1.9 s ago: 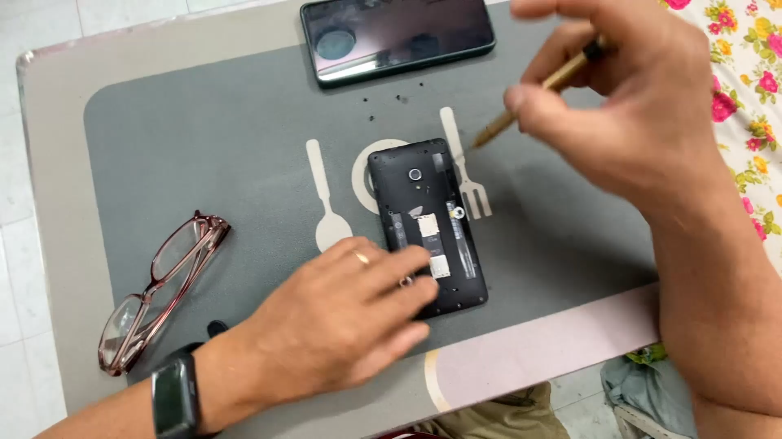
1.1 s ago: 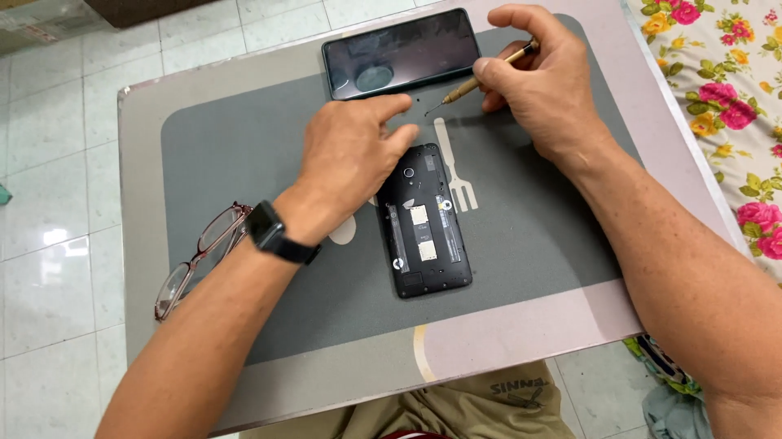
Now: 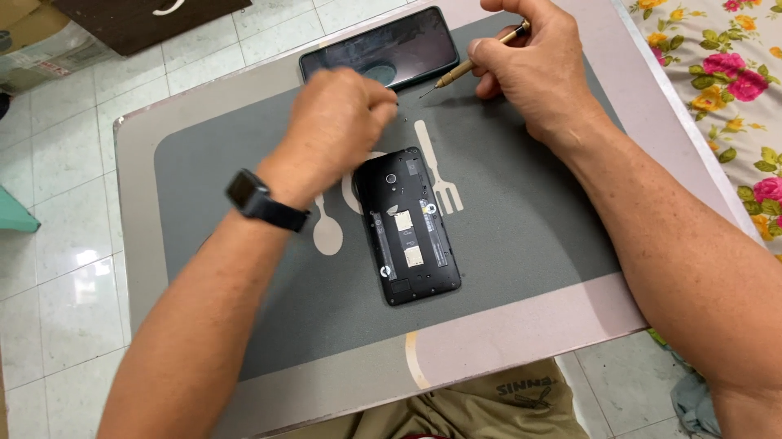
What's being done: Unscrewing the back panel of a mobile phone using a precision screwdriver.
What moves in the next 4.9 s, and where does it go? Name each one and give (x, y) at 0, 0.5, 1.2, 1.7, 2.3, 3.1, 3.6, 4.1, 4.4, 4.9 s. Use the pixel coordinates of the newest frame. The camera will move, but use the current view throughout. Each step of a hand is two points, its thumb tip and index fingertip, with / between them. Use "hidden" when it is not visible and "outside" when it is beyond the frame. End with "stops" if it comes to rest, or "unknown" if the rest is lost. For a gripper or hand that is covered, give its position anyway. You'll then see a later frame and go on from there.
gold precision screwdriver: (474, 61) (485, 66) (507, 114) (542, 90) (544, 92) (549, 124) (454, 282) (436, 291) (426, 292) (412, 267)
left hand: (395, 103)/(400, 109) (348, 167)/(325, 208) (431, 282)/(404, 232) (429, 281)/(409, 240) (419, 285)/(397, 244) (405, 299)/(380, 253) (413, 307)/(386, 252) (414, 311)/(388, 257) (415, 308)/(396, 252) (411, 307)/(398, 260)
right hand: (478, 54)/(478, 6) (485, 54)/(490, 35) (527, 105)/(539, 86) (564, 84)/(583, 63) (565, 82)/(585, 61) (566, 113)/(579, 91) (443, 262)/(452, 232) (422, 269)/(414, 252) (415, 271)/(395, 259) (399, 261)/(377, 244)

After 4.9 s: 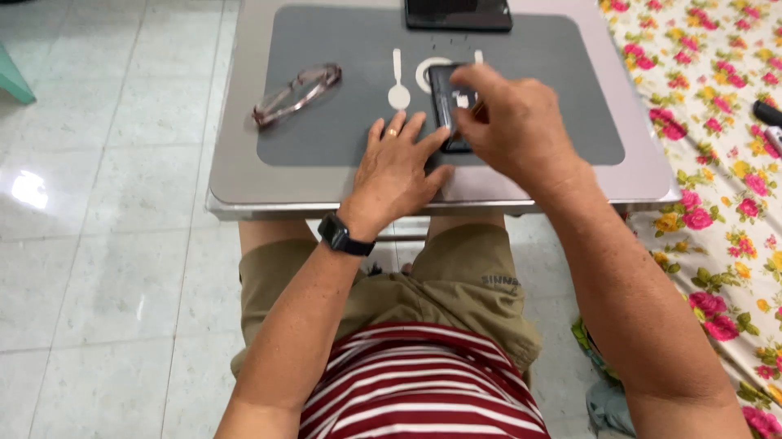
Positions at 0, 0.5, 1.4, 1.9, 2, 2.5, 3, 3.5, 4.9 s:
gold precision screwdriver: (472, 112) (444, 99) (460, 98) (461, 97) (461, 97) (462, 97) (457, 100) (462, 96) hidden
left hand: (446, 170)/(446, 133) (451, 168)/(442, 140) (450, 164)/(451, 134) (454, 166)/(448, 136) (453, 167)/(449, 135) (454, 171)/(452, 115) (468, 177)/(459, 128) (473, 182)/(455, 129) (464, 179)/(449, 133)
right hand: (462, 108)/(457, 83) (447, 109)/(436, 85) (458, 100)/(449, 79) (456, 103)/(442, 78) (455, 102)/(446, 80) (461, 96)/(465, 80) (459, 104)/(456, 78) (461, 98)/(461, 81) (452, 106)/(431, 86)

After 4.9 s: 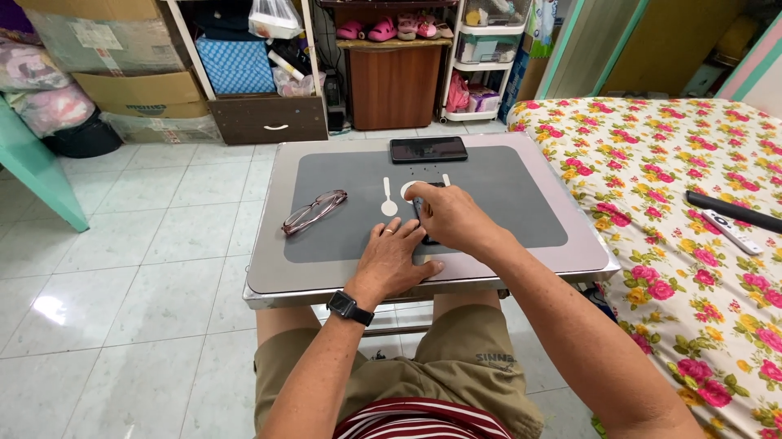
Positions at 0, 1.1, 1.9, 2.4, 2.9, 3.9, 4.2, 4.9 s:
left hand: (441, 266)/(427, 233) (448, 266)/(432, 228) (443, 267)/(432, 227) (445, 267)/(430, 228) (446, 267)/(431, 232) (444, 257)/(424, 207) stops

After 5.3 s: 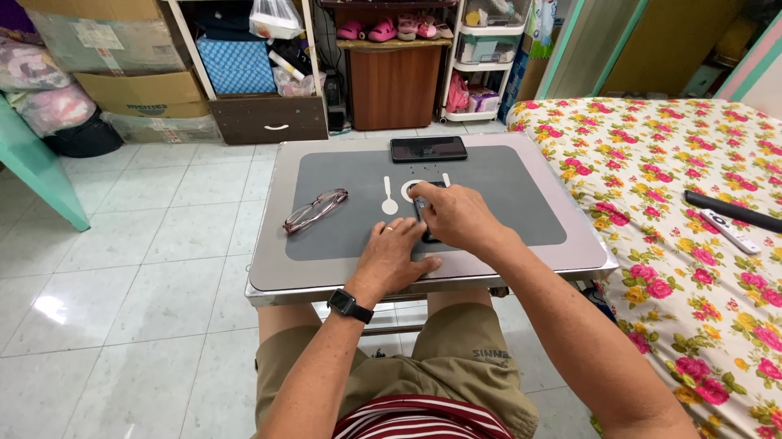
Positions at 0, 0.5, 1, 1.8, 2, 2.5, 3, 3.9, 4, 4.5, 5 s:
left hand: (440, 261)/(428, 228) (441, 259)/(427, 210) (445, 260)/(431, 230) stops

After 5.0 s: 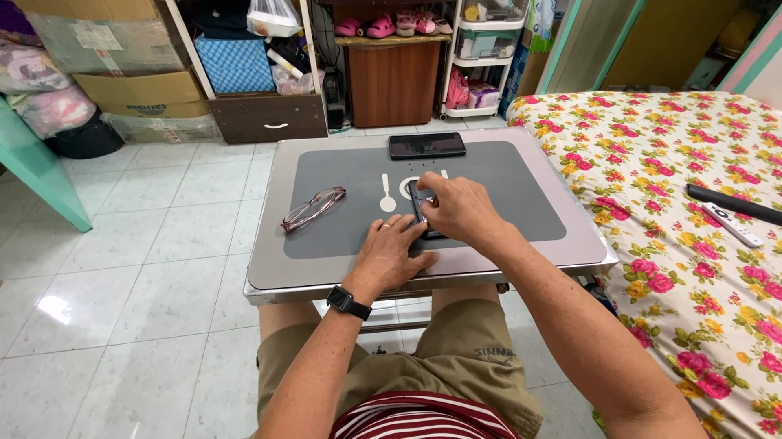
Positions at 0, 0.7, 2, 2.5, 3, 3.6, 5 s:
left hand: (443, 255)/(428, 227) (437, 254)/(425, 210) (441, 255)/(428, 209) (438, 256)/(426, 228) stops

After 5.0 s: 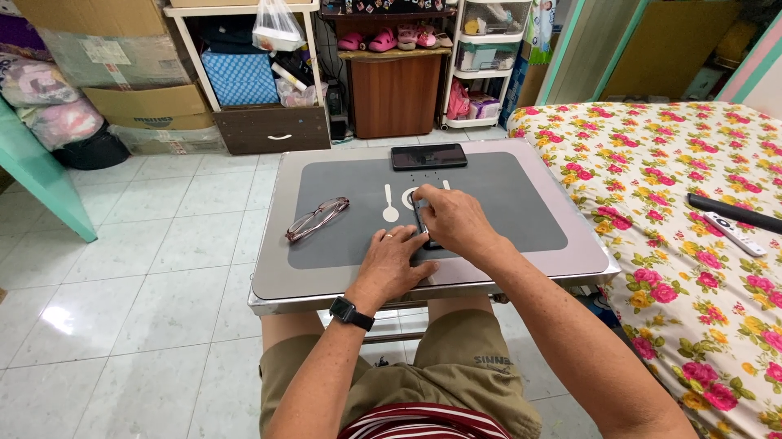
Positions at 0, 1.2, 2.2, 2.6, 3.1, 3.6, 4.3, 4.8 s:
left hand: (440, 264)/(430, 238) (439, 264)/(429, 237) (441, 264)/(429, 238) (443, 265)/(431, 222) (447, 265)/(429, 217) (446, 266)/(428, 213) (440, 264)/(427, 221) (440, 264)/(431, 238)

